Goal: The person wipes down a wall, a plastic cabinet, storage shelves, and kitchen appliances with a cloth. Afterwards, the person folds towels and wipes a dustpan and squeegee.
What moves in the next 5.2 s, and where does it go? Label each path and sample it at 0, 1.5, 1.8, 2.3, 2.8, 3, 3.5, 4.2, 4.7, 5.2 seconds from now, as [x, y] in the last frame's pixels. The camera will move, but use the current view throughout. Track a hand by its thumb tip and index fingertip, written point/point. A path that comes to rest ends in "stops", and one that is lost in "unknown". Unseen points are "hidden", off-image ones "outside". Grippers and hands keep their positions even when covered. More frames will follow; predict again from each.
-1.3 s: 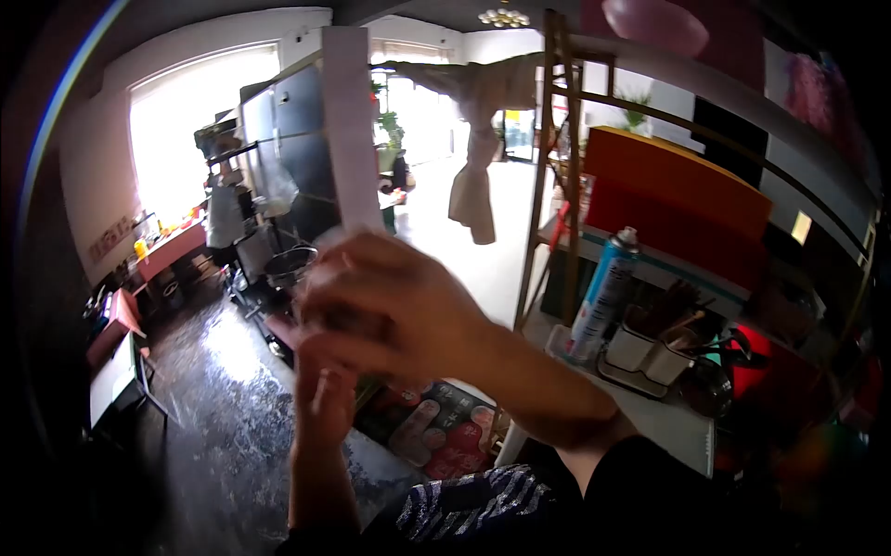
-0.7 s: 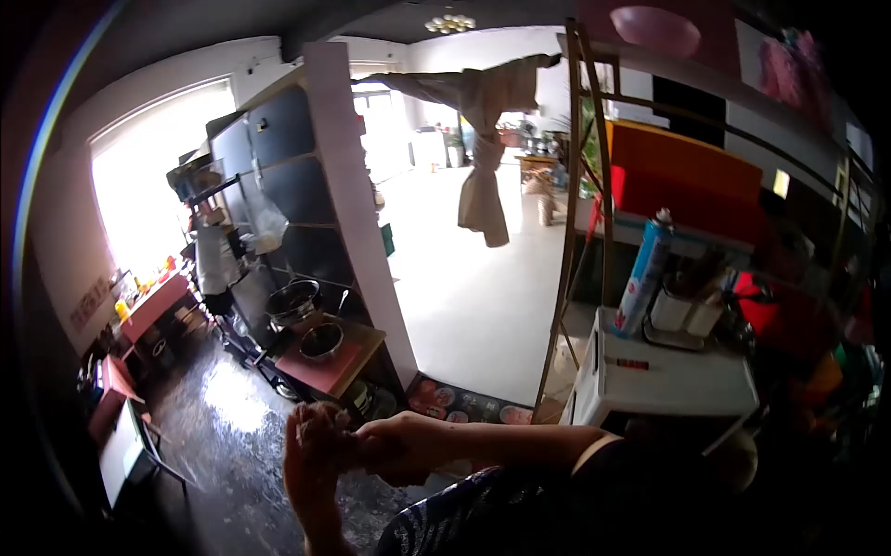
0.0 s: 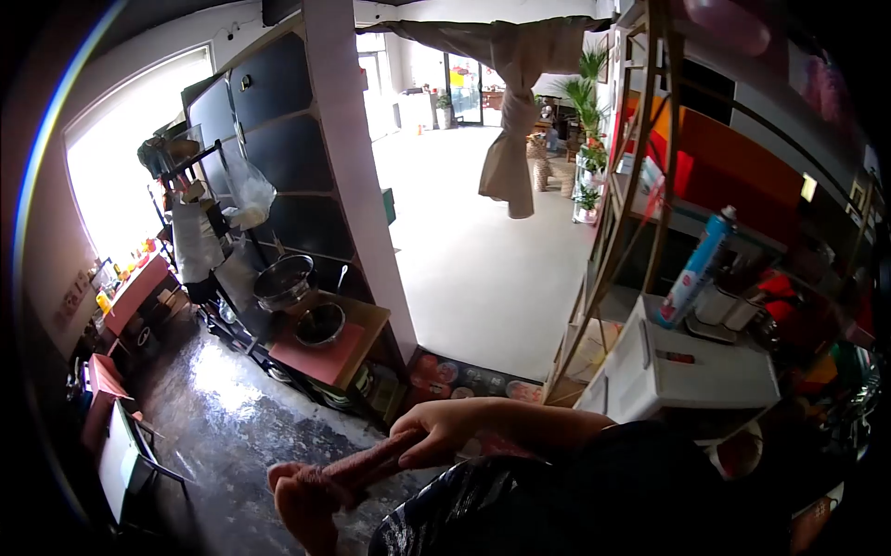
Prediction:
brown cleaning cloth: [348, 474] [471, 251] [467, 245] [372, 152] [328, 65] [329, 39] [354, 111] [357, 208] [363, 145] [390, 215]
left hand: [307, 486]/[304, 482] [429, 249]/[450, 235] [358, 167]/[346, 158] [333, 136]/[315, 127] [331, 138]/[315, 130] [330, 136]/[316, 128] [329, 138]/[317, 129] [332, 164]/[318, 156] [334, 172]/[320, 164] [337, 166]/[325, 156]
right hand: [405, 465]/[403, 459] [480, 241]/[476, 235] [477, 236]/[469, 230] [369, 158]/[373, 142] [322, 65]/[323, 50] [333, 22]/[334, 10] [348, 119]/[348, 99] [360, 220]/[349, 212] [360, 151]/[362, 134] [391, 223]/[381, 219]

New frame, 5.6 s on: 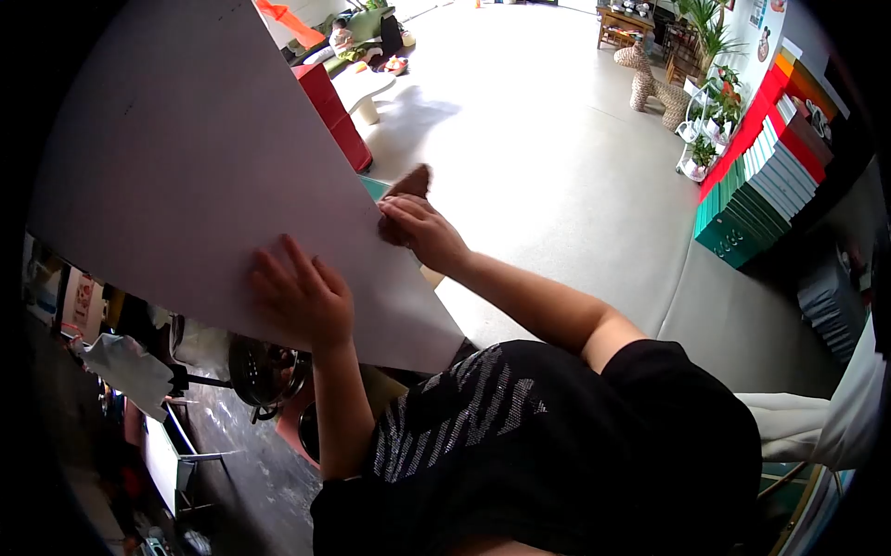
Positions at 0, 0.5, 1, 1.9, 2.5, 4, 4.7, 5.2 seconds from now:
brown cleaning cloth: [405, 202] [401, 196] [390, 224] [307, 246] [366, 382] outside outside [415, 555]
left hand: [319, 259]/[285, 237] [327, 263]/[300, 235] [329, 265]/[303, 235] [445, 471]/[421, 465] [425, 547]/[399, 553] outside outside outside/[388, 554]
right hand: [402, 225]/[385, 208] [392, 212]/[381, 204] [397, 247]/[397, 226] [314, 242]/[304, 227] [364, 369]/[352, 367] outside [306, 554]/outside [372, 521]/[379, 527]

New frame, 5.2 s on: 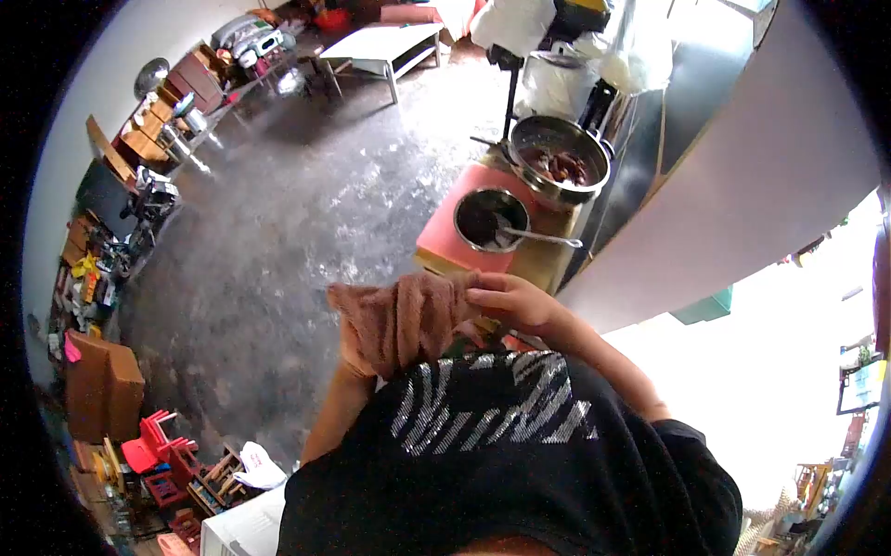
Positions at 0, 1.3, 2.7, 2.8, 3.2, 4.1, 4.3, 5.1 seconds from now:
brown cleaning cloth: [404, 318] [249, 383] [225, 519] [227, 512] [236, 508] [250, 511] [259, 510] [235, 522]
left hand: [381, 297]/[385, 283] [231, 416]/[248, 427] [214, 540]/[209, 540] stops
right hand: [476, 277]/[456, 283] [248, 334]/[252, 333] [236, 516]/[225, 519] [236, 513]/[225, 516] [242, 508]/[232, 508] [234, 517]/[237, 510] [241, 517]/[243, 509] [231, 525]/[229, 517]

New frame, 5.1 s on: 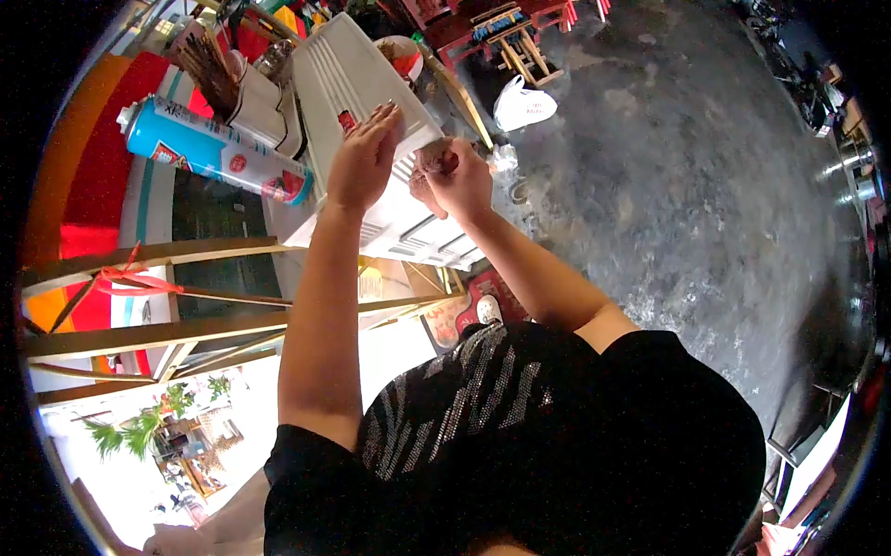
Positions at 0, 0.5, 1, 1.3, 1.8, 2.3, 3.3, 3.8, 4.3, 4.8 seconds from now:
brown cleaning cloth: [432, 168] [429, 154] [382, 230] [446, 195] [414, 231] [475, 133] [368, 105] [348, 68] [328, 76] [333, 54]
small red lighter: [348, 122] [348, 122] [348, 122] [348, 122] [348, 122] [348, 122] [298, 137] [307, 137] [316, 134] [312, 144]
left hand: [392, 131]/[396, 110] [393, 131]/[396, 110] [392, 131]/[397, 111] [392, 133]/[395, 113] [394, 132]/[396, 110] [382, 130]/[375, 110] [350, 139]/[299, 117] [345, 142]/[303, 123] [335, 145]/[318, 121] [338, 148]/[318, 132]
right hand: [426, 160]/[442, 154] [420, 176]/[426, 159] [379, 252]/[367, 249] [433, 215]/[432, 214] [409, 246]/[394, 236] [472, 140]/[475, 121] [342, 115]/[329, 126] [334, 84]/[325, 86] [329, 71]/[318, 79] [339, 47]/[332, 49]

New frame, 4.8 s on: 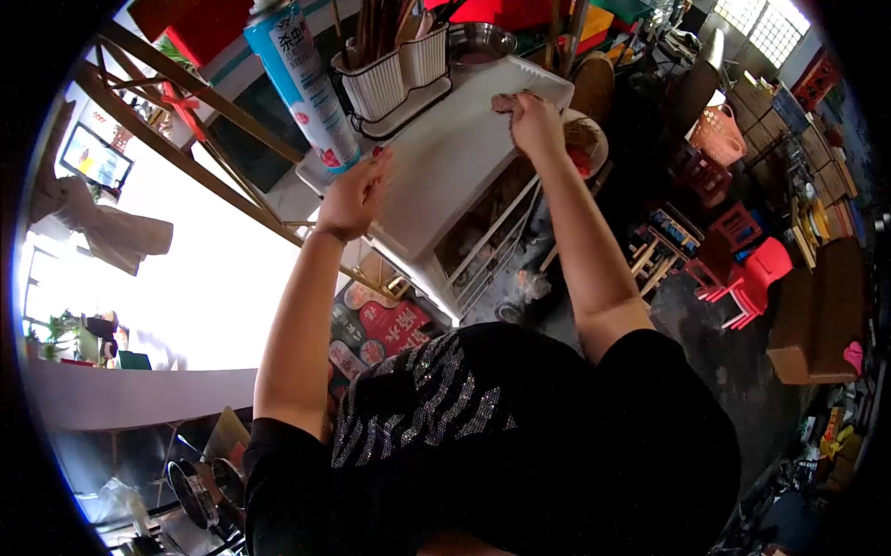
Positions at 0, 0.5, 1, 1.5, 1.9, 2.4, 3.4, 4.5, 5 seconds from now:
brown cleaning cloth: [510, 106] [442, 220] [422, 276] [406, 252] [475, 175] [415, 222] [617, 361] [724, 352] [792, 311]
left hand: [377, 182]/[389, 152] [381, 182]/[392, 153] [382, 179]/[391, 154] [380, 181]/[391, 155] [379, 182]/[385, 157] [380, 184]/[384, 156] [386, 188]/[388, 160] [722, 352]/[729, 346] [791, 313]/[792, 310]
right hand: [519, 108]/[517, 101] [443, 234]/[453, 198] [421, 291]/[408, 280] [420, 277]/[411, 251] [487, 179]/[473, 156] [435, 236]/[418, 215] [638, 346]/[621, 338] [747, 389]/[747, 375] [788, 400]/[785, 395]

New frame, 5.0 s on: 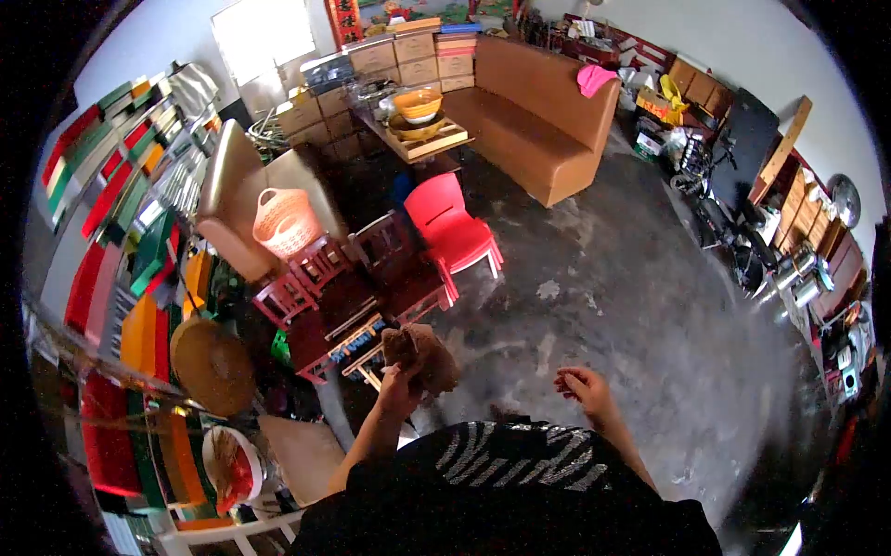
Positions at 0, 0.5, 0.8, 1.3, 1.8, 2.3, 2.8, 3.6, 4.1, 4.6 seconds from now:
brown cleaning cloth: [420, 357] [468, 233] [454, 209] [465, 139] [456, 126] [468, 123] [443, 136] [437, 142] [438, 146] [448, 147]
orange plastic colander with food: [418, 103] [418, 103] [418, 103] [418, 103] [418, 103] [418, 103] [415, 102] [441, 87] [441, 84] [410, 112]
left hand: [420, 366]/[423, 347] [456, 232]/[465, 223] [437, 206]/[447, 199] [451, 138]/[461, 135] [440, 119]/[448, 122] [461, 116]/[456, 120] [435, 130]/[437, 135] [428, 139]/[433, 141] [426, 145]/[431, 144] [439, 148]/[443, 147]
right hand: [569, 375]/[560, 371] [639, 248]/[632, 248] [596, 208]/[589, 210] [567, 163]/[562, 168] [569, 143]/[565, 147] [521, 95]/[518, 101] [435, 92]/[439, 98] [462, 83]/[460, 86] [462, 81]/[460, 85] [430, 101]/[427, 105]

